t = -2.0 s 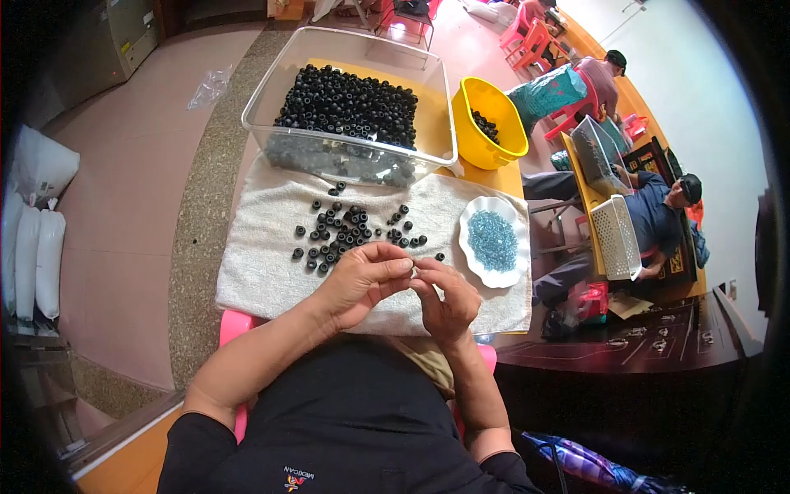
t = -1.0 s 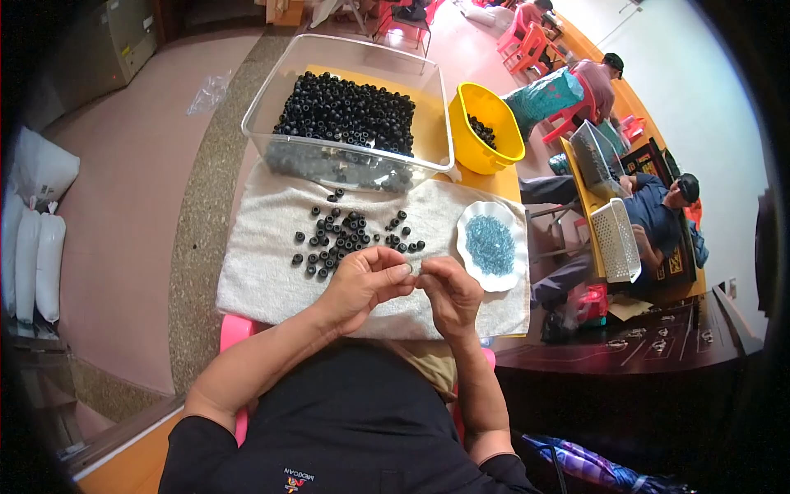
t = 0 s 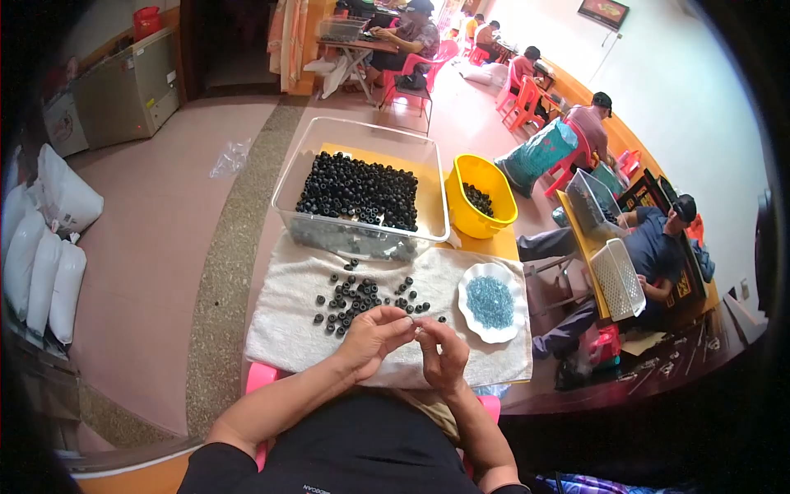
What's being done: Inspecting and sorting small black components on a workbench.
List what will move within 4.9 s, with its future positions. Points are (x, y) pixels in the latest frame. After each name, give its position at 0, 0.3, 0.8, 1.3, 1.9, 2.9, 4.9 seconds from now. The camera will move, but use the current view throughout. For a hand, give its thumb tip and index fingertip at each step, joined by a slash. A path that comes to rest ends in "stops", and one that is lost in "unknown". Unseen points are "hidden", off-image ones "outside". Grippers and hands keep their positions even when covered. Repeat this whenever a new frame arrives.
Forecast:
small beadwork piece on clear thread: (413, 324) (412, 323) (415, 323) (417, 333) (414, 327) (418, 331) (380, 284)
left hand: (405, 320)/(406, 316) (404, 320)/(405, 314) (407, 322)/(409, 320) (417, 337)/(414, 325) (411, 331)/(406, 320) (410, 329)/(406, 324) (369, 280)/(367, 277)
right hand: (422, 332)/(423, 322) (418, 335)/(422, 324) (420, 333)/(421, 319) (426, 334)/(421, 330) (430, 329)/(425, 324) (422, 334)/(425, 327) (401, 301)/(393, 294)

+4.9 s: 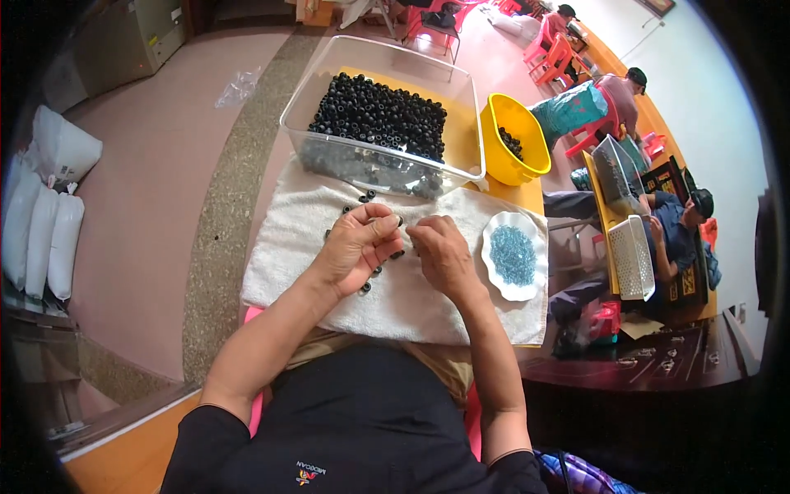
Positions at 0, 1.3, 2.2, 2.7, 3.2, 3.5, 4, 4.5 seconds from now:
small beadwork piece on clear thread: (400, 222) (423, 256) (428, 263) (433, 271) (433, 271) (431, 265) stops
left hand: (388, 217)/(386, 212) (414, 250)/(411, 243) (421, 263)/(420, 256) (425, 271)/(424, 264) (426, 271)/(423, 267) (424, 267)/(420, 265) stops
right hand: (419, 243)/(411, 234) (428, 267)/(434, 260) (428, 277)/(430, 270) (437, 279)/(440, 266) (434, 278)/(436, 268) (432, 273)/(434, 263) (428, 274)/(435, 259) (426, 275)/(437, 256)

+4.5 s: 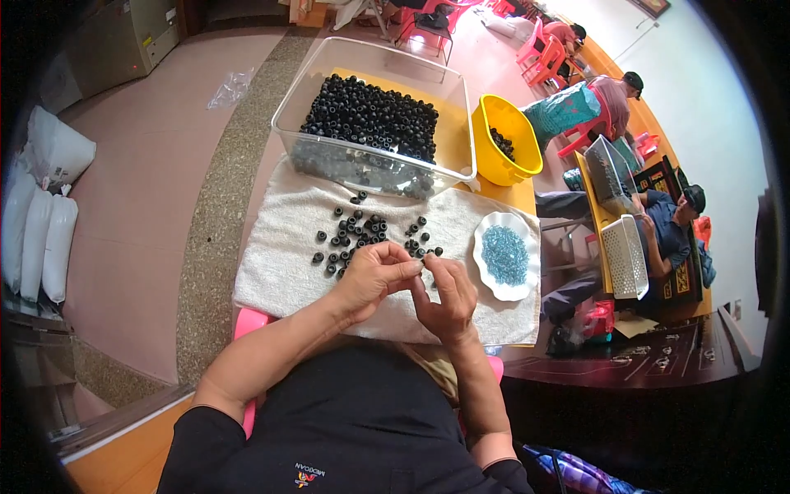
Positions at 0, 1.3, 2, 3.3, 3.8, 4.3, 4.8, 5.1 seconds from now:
small beadwork piece on clear thread: (423, 263) (419, 263) (416, 265) (418, 258) (416, 262) (406, 247) (410, 252) (411, 254)
left hand: (416, 263)/(411, 262) (418, 269)/(414, 267) (414, 262)/(409, 264) (412, 256)/(412, 252) (410, 262)/(412, 258) (402, 245)/(403, 243) (405, 251)/(406, 247) (406, 253)/(406, 249)
right hand: (418, 276)/(429, 257) (421, 276)/(428, 260) (525, 169)/(533, 154) (418, 268)/(425, 247) (415, 271)/(424, 255) (462, 273)/(467, 262) (437, 286)/(435, 273) (433, 281)/(431, 272)

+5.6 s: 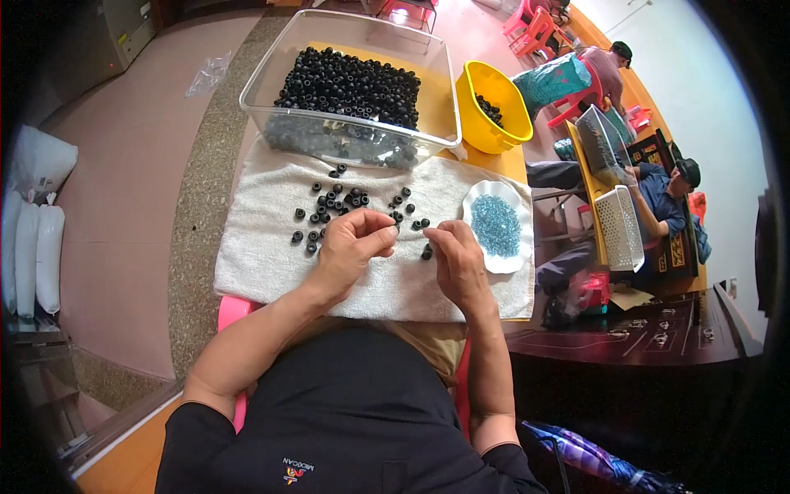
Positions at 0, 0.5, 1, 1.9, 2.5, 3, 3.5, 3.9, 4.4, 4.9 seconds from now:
small beadwork piece on clear thread: (397, 230) (402, 237) (417, 261) (415, 266) (395, 224) (385, 213) (385, 214) (386, 213) (398, 229) (407, 246)
left hand: (393, 230)/(393, 226) (397, 236)/(399, 231) (411, 260)/(414, 254) (412, 265)/(410, 263) (386, 222)/(383, 223) (375, 207)/(372, 209) (377, 208)/(372, 210) (375, 207)/(371, 210) (389, 224)/(382, 226) (401, 242)/(398, 240)
right hand: (437, 244)/(431, 231) (446, 240)/(447, 237) (422, 267)/(420, 259) (418, 273)/(416, 268) (416, 233)/(410, 219) (416, 229)/(411, 219) (407, 237)/(399, 227) (415, 238)/(409, 227) (418, 235)/(416, 224) (423, 231)/(415, 228)

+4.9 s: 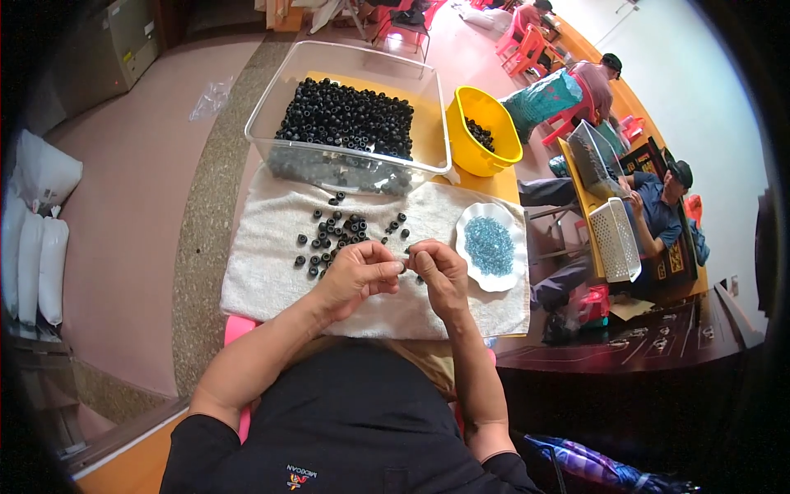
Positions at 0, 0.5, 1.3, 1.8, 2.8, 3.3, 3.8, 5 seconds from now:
small beadwork piece on clear thread: (402, 268) (409, 287) (407, 290) (406, 281) (405, 274) (405, 268) stops
left hand: (397, 264)/(395, 263) (403, 280)/(412, 272) (404, 290)/(410, 283) (403, 281)/(401, 276) (401, 279)/(396, 273) (400, 271)/(392, 267) (400, 271)/(392, 268) (400, 269)/(400, 265)
right hand: (418, 254)/(410, 251) (409, 265)/(409, 259) (410, 286)/(411, 276) (409, 285)/(411, 277) (409, 277)/(408, 271) (409, 271)/(409, 261) (409, 271)/(410, 260) (401, 277)/(409, 260)

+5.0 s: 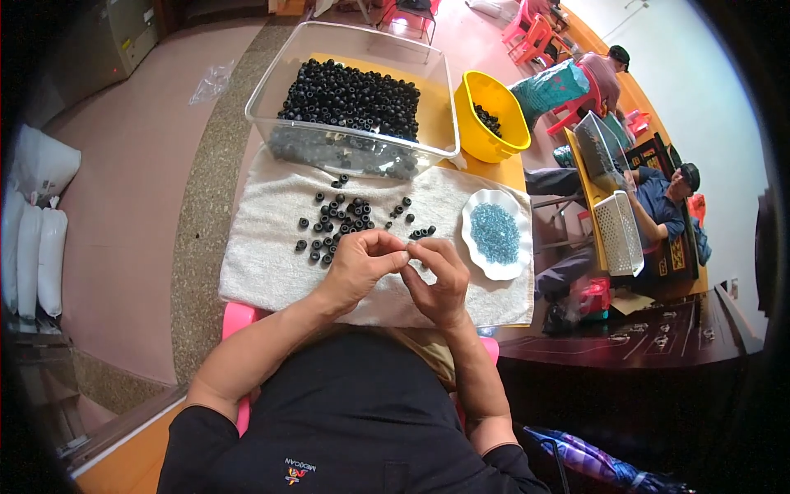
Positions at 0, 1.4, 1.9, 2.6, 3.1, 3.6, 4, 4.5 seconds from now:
left hand: (405, 255)/(405, 251) (411, 267)/(410, 261) (414, 269)/(410, 263) (414, 270)/(413, 263) (414, 272)/(414, 265) (413, 270)/(411, 263) stops
right hand: (407, 263)/(414, 246) (420, 265)/(417, 259) (427, 260)/(424, 256) (422, 261)/(420, 256) (421, 259)/(419, 255) stops

